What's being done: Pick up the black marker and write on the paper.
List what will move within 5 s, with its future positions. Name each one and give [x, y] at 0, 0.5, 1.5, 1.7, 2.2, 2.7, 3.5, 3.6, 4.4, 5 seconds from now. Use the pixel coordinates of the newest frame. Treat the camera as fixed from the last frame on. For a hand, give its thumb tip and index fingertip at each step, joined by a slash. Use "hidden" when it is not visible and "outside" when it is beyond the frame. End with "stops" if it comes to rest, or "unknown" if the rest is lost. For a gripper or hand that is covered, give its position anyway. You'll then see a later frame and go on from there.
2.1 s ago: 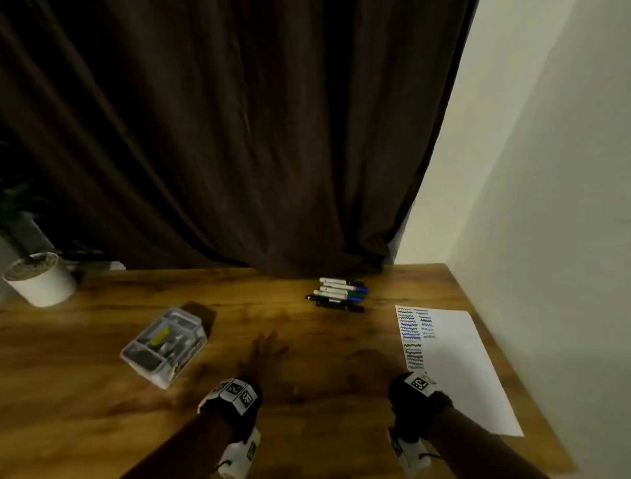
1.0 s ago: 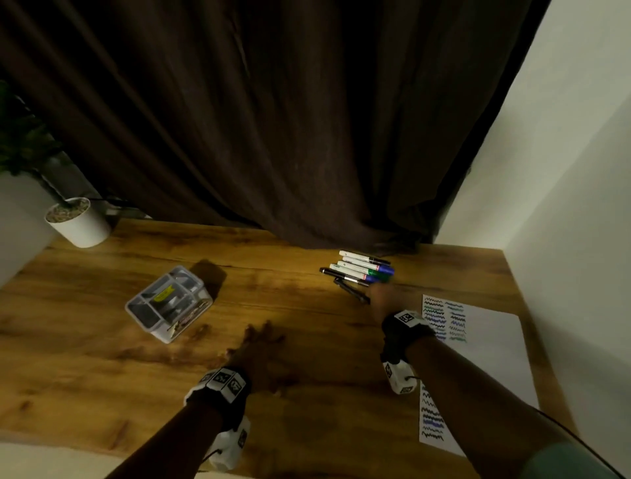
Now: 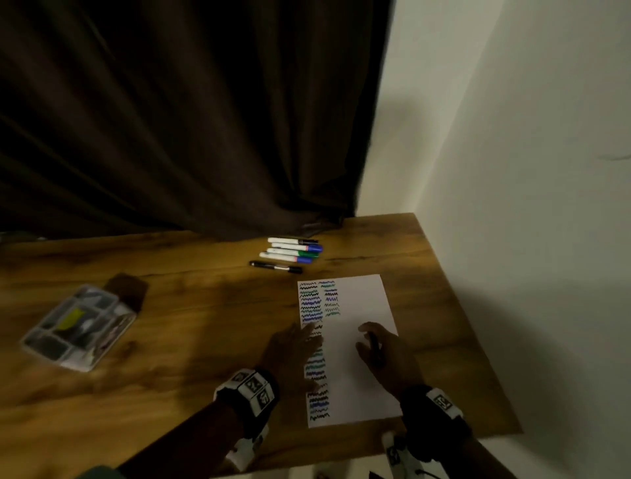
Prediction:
black marker: [376, 348] [235, 357] [187, 344] [181, 348] [181, 362] [203, 345] [186, 329] [185, 333] [184, 342] [186, 339]
black marker cap: hidden hidden [158, 373] [160, 363] [138, 370] [118, 377] [115, 382] stops
white paper with scribbles: [348, 348] [205, 354] stops
left hand: [321, 383]/[321, 333] [193, 408]/[166, 368] [172, 370]/[172, 366] [174, 364]/[176, 354] [172, 375]/[174, 365] [121, 379]/[119, 373] [162, 391]/[83, 393] stops
right hand: [357, 344]/[360, 330] [214, 379]/[222, 335] [199, 308]/[209, 287] [174, 349]/[167, 344] [169, 369]/[182, 373] [189, 338]/[175, 331] [174, 346]/[169, 345] [174, 352]/[170, 349] [173, 362]/[171, 356] [175, 357]/[174, 352]

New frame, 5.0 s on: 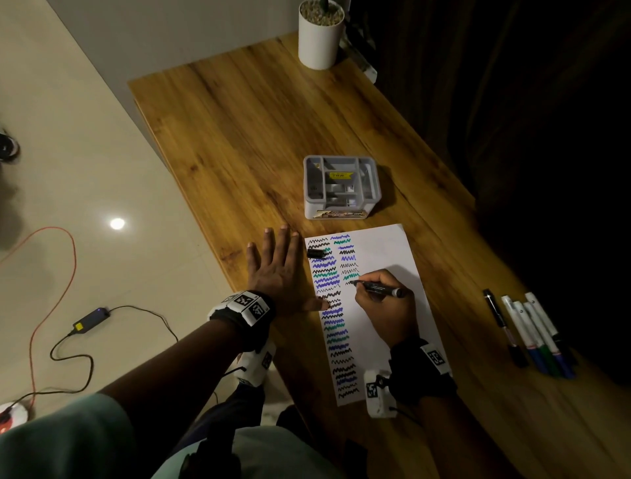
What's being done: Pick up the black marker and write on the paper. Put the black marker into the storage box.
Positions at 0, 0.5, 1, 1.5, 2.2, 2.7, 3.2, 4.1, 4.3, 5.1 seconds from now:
black marker: [380, 288] [382, 288] [385, 287] [391, 287] [426, 284] [424, 279] [404, 278] [379, 271] [369, 270] [431, 243]
black marker cap: [315, 254] [315, 254] [315, 254] [315, 254] [314, 254] [356, 254] [368, 256] [362, 250] [360, 253] [425, 229]
left hand: [332, 304]/[296, 233] [332, 304]/[295, 233] [332, 304]/[295, 233] [332, 305]/[295, 233] [321, 262]/[315, 243] [356, 260]/[363, 254] [367, 266]/[375, 257] [352, 259]/[367, 259] [359, 259]/[367, 262] [333, 302]/[332, 248]
right hand: [359, 288]/[362, 284] [361, 287]/[365, 283] [365, 286]/[368, 282] [368, 287]/[373, 283] [424, 280]/[410, 275] [423, 280]/[415, 276] [405, 287]/[404, 277] [385, 277]/[375, 295] [387, 282]/[374, 299] [430, 252]/[429, 252]

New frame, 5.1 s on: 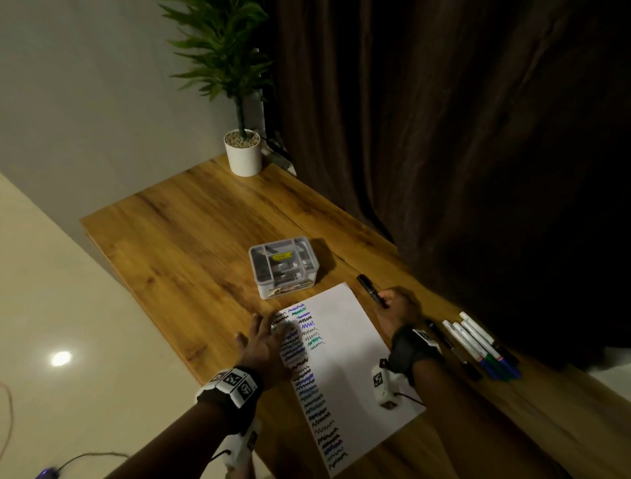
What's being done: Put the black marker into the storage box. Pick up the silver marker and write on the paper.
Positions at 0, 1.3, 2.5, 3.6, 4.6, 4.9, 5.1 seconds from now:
black marker: [374, 292] [244, 235] [255, 251] stops
silver and black marker: [454, 351] [454, 351] [444, 340] [330, 333] [341, 345] stops
left hand: [302, 370]/[291, 320] [232, 220]/[232, 214] [323, 364]/[323, 342] [304, 354]/[299, 369] [296, 359]/[289, 331] [293, 365]/[289, 327] [293, 364]/[288, 326]
right hand: [374, 300]/[373, 300] [318, 334]/[323, 315] [449, 351]/[453, 344] [307, 341]/[306, 335] [321, 349]/[322, 345] stops

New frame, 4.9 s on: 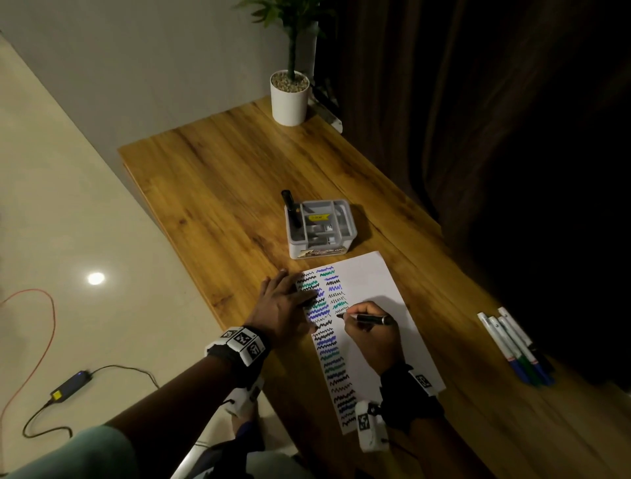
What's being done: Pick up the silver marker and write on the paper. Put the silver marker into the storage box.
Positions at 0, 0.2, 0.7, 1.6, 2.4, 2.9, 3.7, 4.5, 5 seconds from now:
silver and black marker: [367, 318] [365, 319] [368, 318] [374, 316] [377, 317] [397, 307] [357, 286] [359, 275] [266, 205]
silver marker's black cap: hidden hidden hidden hidden hidden [299, 300] [316, 293] [319, 284] [242, 192]
left hand: [315, 329]/[315, 291] [316, 328]/[315, 290] [315, 327]/[314, 288] [315, 328]/[315, 290] [315, 330]/[315, 291] [306, 306]/[311, 298] [324, 295]/[329, 288] [332, 284]/[335, 286] [252, 196]/[251, 191]
right hand: [345, 320]/[346, 317] [343, 321]/[346, 318] [346, 319]/[349, 316] [352, 316]/[354, 315] [358, 317]/[359, 315] [380, 303]/[378, 303] [353, 287]/[349, 287] [357, 272]/[350, 281] [350, 304]/[351, 309]

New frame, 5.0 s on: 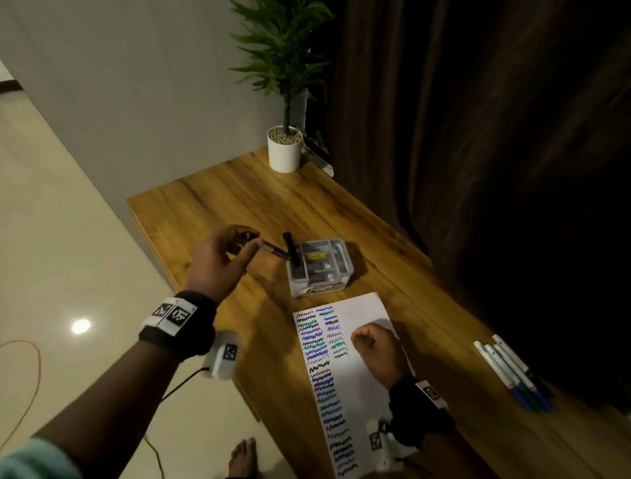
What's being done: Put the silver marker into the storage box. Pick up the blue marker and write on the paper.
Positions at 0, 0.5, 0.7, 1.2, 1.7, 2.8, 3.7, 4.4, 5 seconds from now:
silver and black marker: [270, 247] [293, 255] [290, 256] [295, 272] stops
white marker with blue cap: [501, 374] [501, 374] [501, 374] [487, 355] [480, 349] [369, 336] [369, 358] [365, 364] [367, 365]
blue marker cap: [520, 398] [520, 398] [520, 398] hidden hidden [334, 339] [312, 358] stops
left hand: [259, 240]/[258, 235] [293, 255]/[288, 249] [293, 261]/[285, 240] [335, 367]/[329, 325] [337, 362]/[331, 326] [329, 344]/[328, 353] [314, 363]/[316, 347] [316, 361]/[316, 340] [314, 362]/[317, 339]
right hand: [351, 338]/[353, 343] [349, 340]/[351, 348] [352, 342]/[351, 348] [491, 369]/[498, 367] [479, 366]/[482, 367] [342, 343]/[345, 337] [352, 360]/[351, 360] [344, 367]/[347, 364] [347, 369]/[350, 364]

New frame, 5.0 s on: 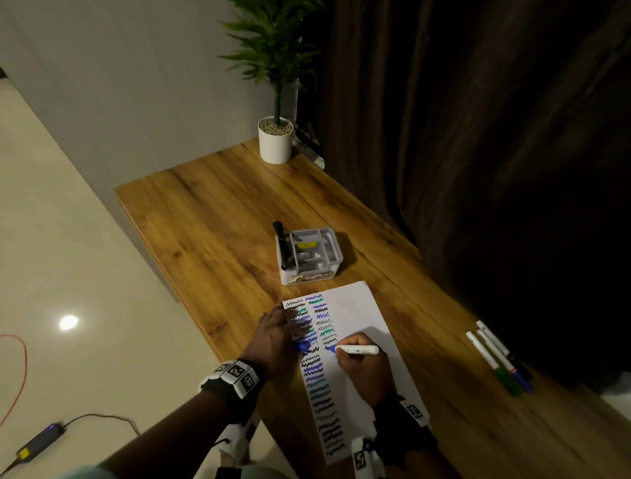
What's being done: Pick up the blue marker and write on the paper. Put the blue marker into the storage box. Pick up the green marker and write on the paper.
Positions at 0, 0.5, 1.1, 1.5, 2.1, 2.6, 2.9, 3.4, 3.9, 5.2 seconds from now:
white marker with blue cap: [355, 350] [357, 348] [361, 348] [364, 347] [379, 340] [358, 326] [345, 328] [353, 320] [288, 270] [284, 258]
blue marker cap: [302, 346] [301, 346] [301, 346] [301, 346] [300, 344] [301, 328] [305, 329] [318, 320] [261, 268] [281, 257]
left hand: [304, 348]/[307, 326] [305, 347]/[307, 325] [305, 348]/[306, 330] [305, 349]/[306, 330] [301, 348]/[304, 329] [301, 339]/[301, 329] [302, 338]/[305, 326] [317, 328]/[328, 319] [260, 274]/[266, 269] [326, 350]/[327, 325]
right hand: [336, 354]/[339, 349] [338, 352]/[341, 348] [343, 351]/[345, 348] [345, 349]/[348, 347] [363, 340]/[361, 337] [344, 324]/[338, 322] [332, 329]/[329, 327] [343, 319]/[339, 319] [338, 322]/[333, 332] [381, 332]/[379, 340]

